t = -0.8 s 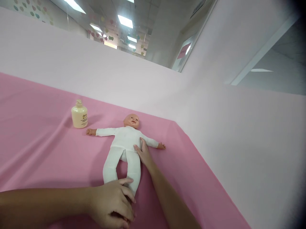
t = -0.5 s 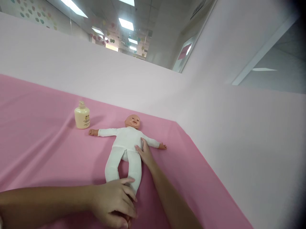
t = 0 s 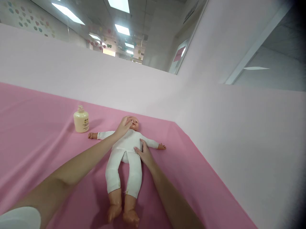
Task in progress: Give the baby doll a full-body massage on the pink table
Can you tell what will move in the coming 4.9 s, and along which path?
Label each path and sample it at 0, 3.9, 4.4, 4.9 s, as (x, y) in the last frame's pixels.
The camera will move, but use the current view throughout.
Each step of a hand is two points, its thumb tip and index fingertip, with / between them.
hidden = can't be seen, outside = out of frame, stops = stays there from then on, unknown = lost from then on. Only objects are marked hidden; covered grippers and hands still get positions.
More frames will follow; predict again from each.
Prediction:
right hand: (135, 147)/(139, 139) (136, 146)/(140, 136) (138, 144)/(141, 137) (141, 142)/(141, 139)

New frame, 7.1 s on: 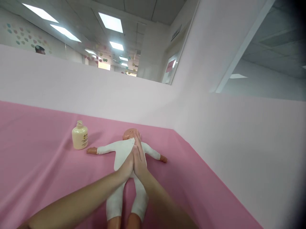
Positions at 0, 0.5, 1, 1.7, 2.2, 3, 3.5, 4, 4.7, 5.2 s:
right hand: (135, 144)/(134, 133) (132, 152)/(132, 140) (126, 150)/(121, 147) (130, 150)/(138, 142) (126, 158)/(133, 146) (132, 150)/(138, 157) (130, 152)/(126, 146) (135, 148)/(133, 147) (126, 160)/(127, 161) (131, 151)/(137, 157)

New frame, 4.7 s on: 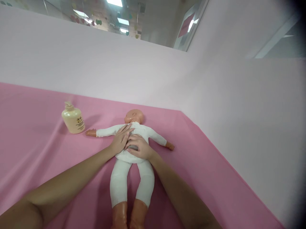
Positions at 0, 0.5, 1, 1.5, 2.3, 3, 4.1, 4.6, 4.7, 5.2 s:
left hand: (129, 132)/(135, 129) (130, 134)/(132, 126) (133, 142)/(136, 145) (130, 134)/(134, 132) (136, 156)/(134, 156) (133, 148)/(134, 149) (133, 136)/(134, 136) (130, 147)/(130, 145) (129, 157)/(124, 157) (127, 148)/(127, 146)
right hand: (126, 148)/(127, 149) (132, 138)/(139, 145) (133, 138)/(129, 131) (137, 135)/(135, 129) (134, 152)/(136, 157) (140, 146)/(136, 148) (139, 134)/(136, 130) (139, 145)/(138, 141) (141, 154)/(136, 152) (148, 145)/(140, 141)

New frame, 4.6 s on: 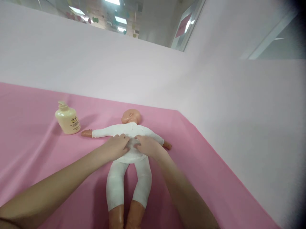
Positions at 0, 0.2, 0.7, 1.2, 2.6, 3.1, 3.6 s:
left hand: (127, 147)/(127, 145) (126, 157)/(121, 157) (124, 148)/(124, 146) (125, 143)/(127, 138) (131, 160)/(126, 161) (129, 151)/(129, 151) (129, 143)/(131, 142)
right hand: (137, 145)/(135, 141) (138, 154)/(133, 152) (145, 145)/(137, 141) (143, 143)/(138, 141) (135, 155)/(133, 161) (136, 146)/(132, 150) (138, 141)/(133, 141)

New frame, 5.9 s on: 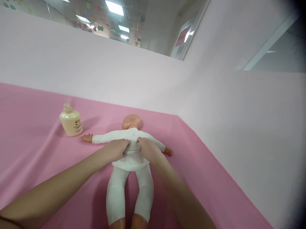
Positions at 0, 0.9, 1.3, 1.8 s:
left hand: (123, 151)/(126, 149) (126, 137)/(130, 134) (126, 139)/(130, 135) (120, 144)/(121, 139)
right hand: (145, 147)/(137, 143) (140, 139)/(137, 133) (139, 140)/(138, 134) (142, 147)/(143, 141)

